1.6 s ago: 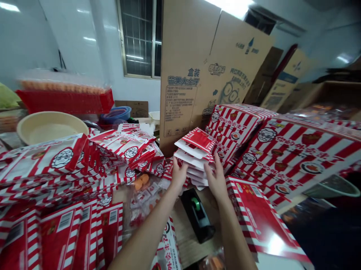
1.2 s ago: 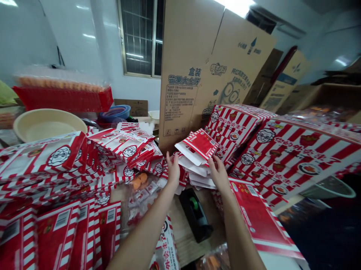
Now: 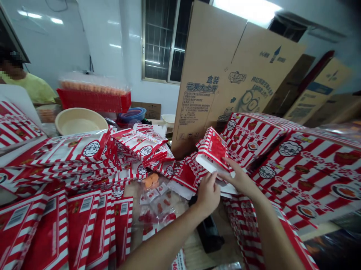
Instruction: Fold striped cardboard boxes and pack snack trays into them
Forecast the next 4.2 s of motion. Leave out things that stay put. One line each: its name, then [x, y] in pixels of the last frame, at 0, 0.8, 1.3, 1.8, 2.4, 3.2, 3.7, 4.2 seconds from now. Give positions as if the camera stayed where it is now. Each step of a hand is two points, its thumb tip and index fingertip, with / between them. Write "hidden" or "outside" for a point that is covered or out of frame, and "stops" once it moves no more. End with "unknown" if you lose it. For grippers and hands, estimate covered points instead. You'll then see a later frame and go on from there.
stack of flat striped boxes: [210, 170] [215, 168] [220, 166] stops
red striped box: [215, 152] [130, 140] [130, 137] [130, 134] stops
clear wrapped snack tray: [157, 202] [157, 202] [157, 202] [157, 202] [155, 200] [165, 224] [161, 225] [149, 214]
left hand: [215, 183]/[219, 170] [134, 150]/[125, 152] unknown
right hand: [218, 173]/[219, 160] [233, 158]/[231, 151] [187, 172]/[183, 168] [194, 189]/[191, 184] outside/[176, 259] [180, 202]/[170, 199] [180, 220]/[171, 202] [179, 223]/[173, 207]

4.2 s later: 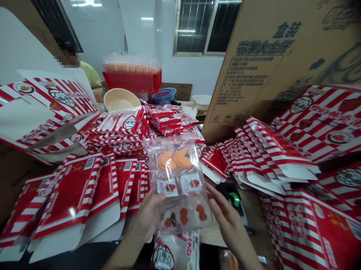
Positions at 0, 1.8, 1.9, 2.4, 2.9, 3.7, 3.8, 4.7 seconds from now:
clear wrapped snack tray: [179, 184] hidden [278, 174] [216, 181] [215, 186] [188, 252] [189, 259] [189, 249]
striped windowed snack box: [177, 248] [193, 242] [194, 243] [194, 244] [197, 254] [191, 248] [193, 251] [191, 243]
left hand: [167, 193]/[170, 189] [188, 195]/[190, 194] [188, 196]/[192, 197] [181, 194]/[179, 191] [193, 200]/[181, 210] [185, 196]/[180, 197] [187, 199]/[185, 197] [188, 195]/[187, 193]

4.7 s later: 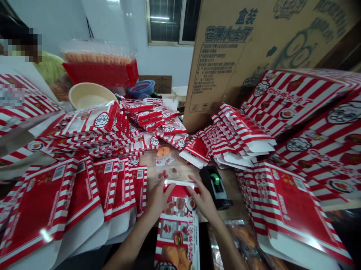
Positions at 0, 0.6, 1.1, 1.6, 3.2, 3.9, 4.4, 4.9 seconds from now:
clear wrapped snack tray: [165, 161] [165, 161] [165, 161] [165, 161] [178, 147] [194, 154] hidden hidden
striped windowed snack box: [293, 208] [299, 207] [255, 209] [215, 211] [165, 211] [170, 225] [168, 227] [164, 233]
left hand: [174, 184]/[174, 182] [164, 189]/[165, 181] [164, 193]/[166, 183] [164, 185]/[171, 175] [153, 195]/[155, 188] [153, 211]/[157, 196] [153, 213]/[154, 197] [161, 192]/[164, 177]
right hand: [187, 186]/[186, 177] [264, 166]/[281, 162] unknown

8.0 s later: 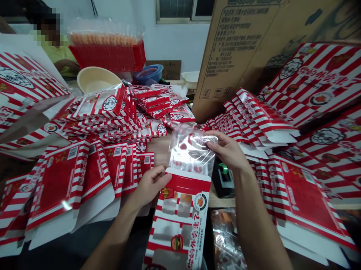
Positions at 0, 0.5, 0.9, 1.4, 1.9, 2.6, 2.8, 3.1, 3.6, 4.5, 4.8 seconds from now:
clear wrapped snack tray: [191, 159] [171, 220] [171, 221] [174, 223] [175, 229] [176, 215] [186, 210] [180, 210] [176, 166] [175, 162] [175, 162]
striped windowed snack box: hidden [181, 166] [181, 166] [181, 166] [181, 166] [182, 212] [167, 223] [179, 214] hidden hidden hidden
striped windowed snack box: [179, 224] [175, 218] [175, 217] [178, 219] [179, 224] [181, 210] [189, 211] [183, 211] [178, 166] stops
left hand: [169, 174]/[162, 182] [167, 170]/[164, 168] [172, 165]/[170, 175] [178, 171]/[180, 177] [176, 169]/[178, 176] [158, 157]/[159, 159] [173, 178]/[167, 168] [174, 196]/[165, 182] [176, 171]/[168, 158] [186, 178]/[187, 167] [215, 152]/[214, 146]
right hand: [207, 143]/[204, 135] [197, 181]/[193, 185] [197, 180]/[188, 175] [198, 187]/[197, 178] [203, 181]/[196, 184] [196, 202]/[196, 183] [200, 197]/[200, 190] [192, 205]/[194, 194] [183, 162]/[183, 157] [336, 181]/[321, 173] [312, 125]/[304, 123]

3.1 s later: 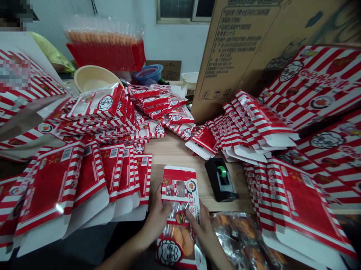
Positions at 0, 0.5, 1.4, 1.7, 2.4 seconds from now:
stack of flat striped boxes: [255, 127] [255, 127] [255, 127] [255, 127] [248, 130]
clear wrapped snack tray: [177, 214] [174, 168] [173, 165] stops
striped windowed snack box: [180, 215] [176, 169] [174, 166] stops
left hand: [171, 200]/[162, 185] [173, 174]/[166, 160] [184, 182]/[185, 170] [214, 155]/[213, 149] [225, 123]/[227, 126]
right hand: [190, 210]/[192, 198] [182, 165]/[182, 160] [339, 190]/[323, 179] [314, 130]/[305, 127] [269, 131]/[266, 126]

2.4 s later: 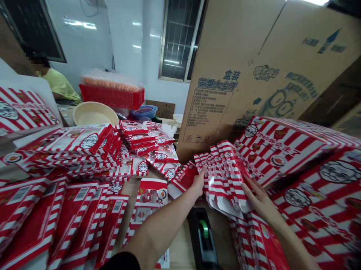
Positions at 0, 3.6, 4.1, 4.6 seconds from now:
stack of flat striped boxes: [224, 178] hidden [87, 116] [87, 116]
stack of flat striped boxes: [259, 244] [154, 66] [122, 103] [117, 113]
left hand: [205, 167]/[208, 170] [137, 87]/[138, 56] [128, 113]/[127, 109] [126, 107]/[127, 104]

